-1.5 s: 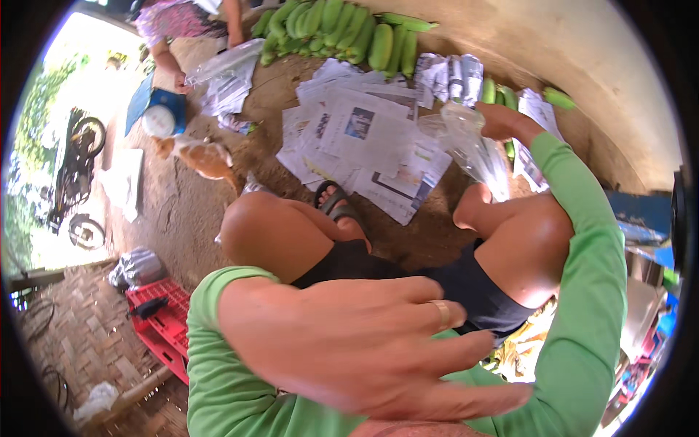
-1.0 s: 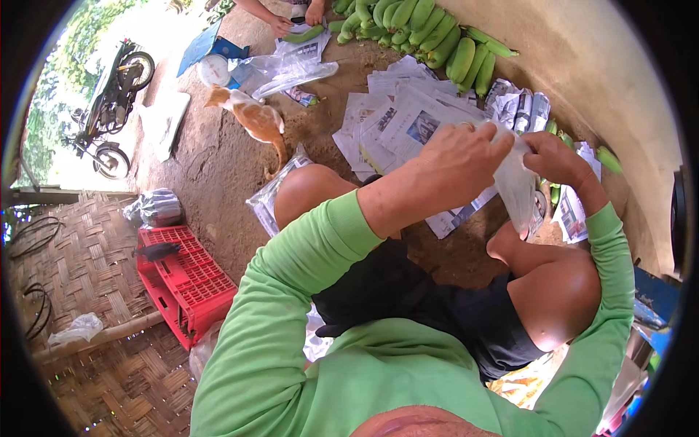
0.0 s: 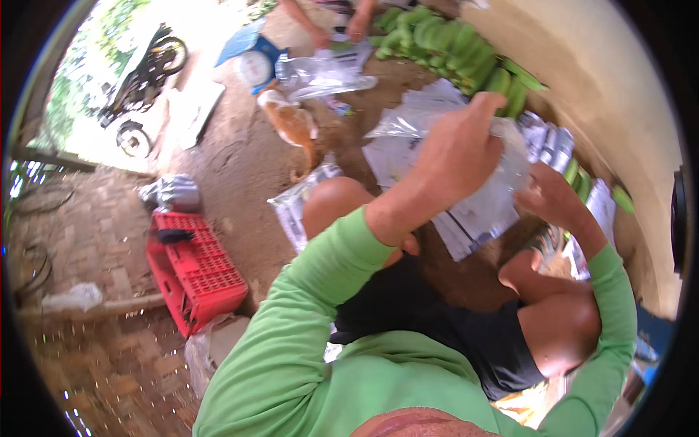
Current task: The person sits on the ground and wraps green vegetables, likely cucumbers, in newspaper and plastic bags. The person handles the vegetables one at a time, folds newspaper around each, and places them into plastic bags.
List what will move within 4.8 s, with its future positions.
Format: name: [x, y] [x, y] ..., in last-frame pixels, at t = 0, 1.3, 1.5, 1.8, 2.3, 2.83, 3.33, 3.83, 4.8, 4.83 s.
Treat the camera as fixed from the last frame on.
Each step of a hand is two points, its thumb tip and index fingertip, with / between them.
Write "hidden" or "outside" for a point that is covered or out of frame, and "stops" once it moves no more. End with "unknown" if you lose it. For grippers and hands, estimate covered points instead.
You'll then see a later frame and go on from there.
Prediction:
clear plastic bag: [486, 164] [514, 146] [532, 162] [536, 168] [529, 168] [495, 150] [495, 202] [494, 104] [454, 133] [449, 135]
left hand: [493, 136]/[499, 102] [455, 127]/[448, 108] [478, 176]/[468, 158] [489, 193]/[478, 174] [472, 176]/[464, 164] [446, 128]/[436, 108] [435, 184]/[431, 183] [422, 84]/[414, 89] [368, 97]/[370, 89] [370, 104]/[371, 96]
right hand: [524, 197]/[527, 177] [562, 157]/[561, 164] [572, 150]/[568, 153] [576, 152]/[573, 156] [572, 153]/[572, 155] [564, 153]/[566, 151] [564, 203]/[564, 198] [589, 162]/[590, 164] [597, 156]/[593, 155] [600, 157]/[597, 155]

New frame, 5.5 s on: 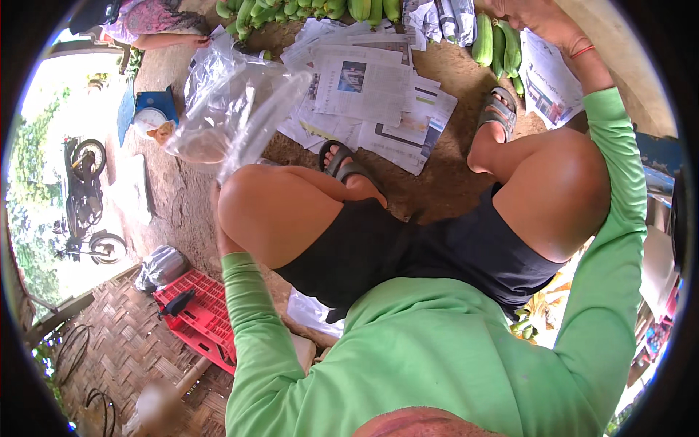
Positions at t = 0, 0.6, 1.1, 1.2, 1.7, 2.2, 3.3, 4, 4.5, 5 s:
clear plastic bag: [240, 115] [275, 128] [286, 126] stops
long green gourd: [511, 48] [511, 48] [511, 48] [511, 48] [511, 48] [511, 48] [521, 49] [550, 72] [573, 60] outside
left hand: [238, 185]/[234, 181] [253, 188]/[253, 181] [210, 97]/[195, 67] [257, 65]/[238, 34] [281, 69]/[269, 49] [276, 84]/[264, 63] [293, 84]/[282, 53] [321, 88]/[305, 55] [292, 55]/[275, 43] [359, 58]/[335, 35]
right hand: [490, 1]/outside [485, 2]/outside outside outside [530, 54]/[533, 52] [512, 61]/[529, 60] [511, 89]/[526, 81] [544, 90]/[539, 93] [569, 91]/[556, 84] [492, 11]/outside

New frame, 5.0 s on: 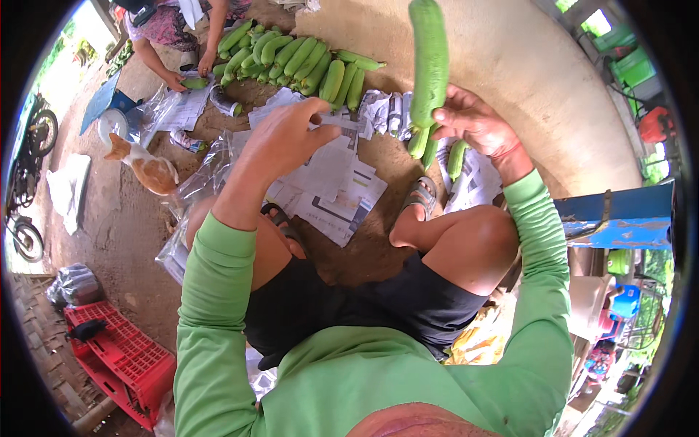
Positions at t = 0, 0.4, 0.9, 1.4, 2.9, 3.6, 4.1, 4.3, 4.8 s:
long green gourd: [429, 63] [320, 68] [279, 119] [254, 107] [323, 165] [306, 167] hidden hidden hidden
newspaper sheet: [322, 162] [322, 162] [322, 162] [322, 162] [317, 161] [312, 157] [306, 159] [304, 159] [302, 129]
left hand: [336, 131]/[321, 109] [362, 96]/[362, 90] [301, 52]/[299, 56] [260, 121]/[255, 110] [326, 193]/[316, 181] [315, 182]/[307, 188] [303, 180]/[294, 172] [315, 184]/[310, 165] [328, 167]/[326, 147]
right hand: [437, 113]/[421, 94] [376, 128]/[355, 107] [337, 91]/[334, 85] [353, 154]/[353, 152] [357, 179]/[361, 183] [334, 144]/[329, 156] [323, 171]/[320, 168] [321, 169]/[319, 166] [343, 152]/[337, 135]

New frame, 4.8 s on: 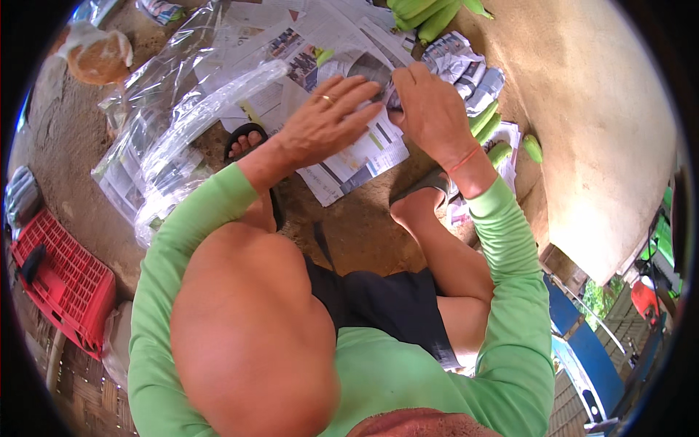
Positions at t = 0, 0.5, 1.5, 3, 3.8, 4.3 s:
clear plastic bag: [191, 93] [191, 93] [191, 93] [249, 54] [246, 51] [238, 54]
newspaper sheet: [366, 74] [352, 129] [338, 183] [260, 52] [206, 83] [196, 91]
left hand: [362, 123]/[379, 100] [355, 157]/[351, 140] [310, 195]/[318, 179] [240, 103]/[235, 71] [211, 117]/[209, 104] [202, 124]/[191, 106]
right hand: [394, 111]/[401, 88] [366, 124]/[356, 108] [356, 195]/[349, 168] [284, 89]/[283, 100] [219, 110]/[226, 105] [327, 111]/[322, 106]

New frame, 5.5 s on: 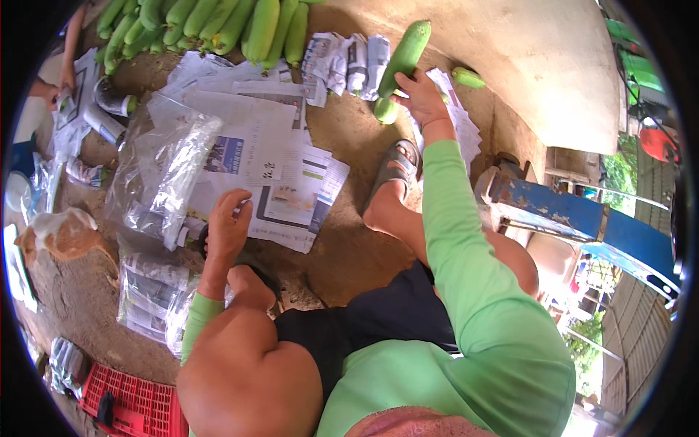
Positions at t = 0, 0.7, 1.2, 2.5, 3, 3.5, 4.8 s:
thick green gourd: [404, 59] [182, 184] [196, 183] [192, 173] [201, 175] [197, 188] [214, 194]
newspaper sheet: [246, 153] [246, 153] [246, 153] [246, 153] [246, 153] [246, 153] [257, 143]
left hand: [247, 204]/[246, 194] [212, 205]/[220, 172] [245, 215]/[231, 181] [237, 204]/[210, 174] [235, 204]/[213, 181] [223, 207]/[223, 183] [230, 201]/[226, 195]
right hand: [397, 75]/[396, 71] [206, 157]/[205, 116] [203, 163]/[188, 140] [207, 151]/[215, 136] [228, 131]/[222, 134] [222, 131]/[225, 118] [286, 127]/[294, 114]

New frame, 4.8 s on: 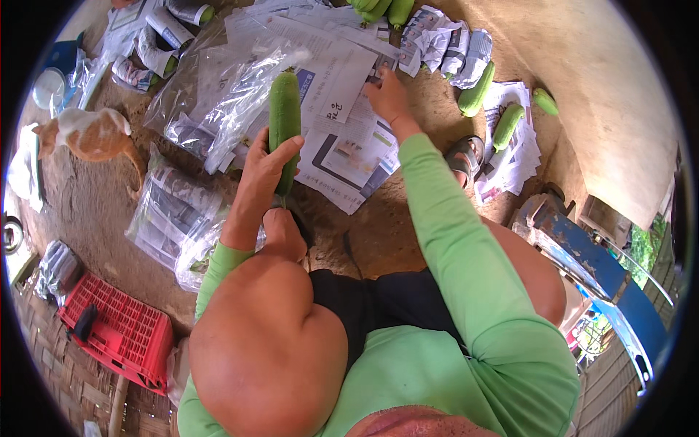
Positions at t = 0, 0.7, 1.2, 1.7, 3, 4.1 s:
thick green gourd: [284, 126] [311, 129] [343, 120] [346, 114] hidden hidden
newspaper sheet: [330, 90] [323, 86] [326, 116] [325, 109] [343, 162] [258, 121]
left hand: [300, 138]/[292, 132] [320, 160]/[300, 133] [330, 145]/[328, 112] [328, 127]/[324, 126] [358, 183]/[362, 166] [277, 120]/[291, 105]
right hand: [366, 84]/[377, 74] [372, 102]/[377, 97] [382, 140]/[384, 135] [370, 105]/[374, 95] [352, 156]/[346, 152] [279, 165]/[281, 113]

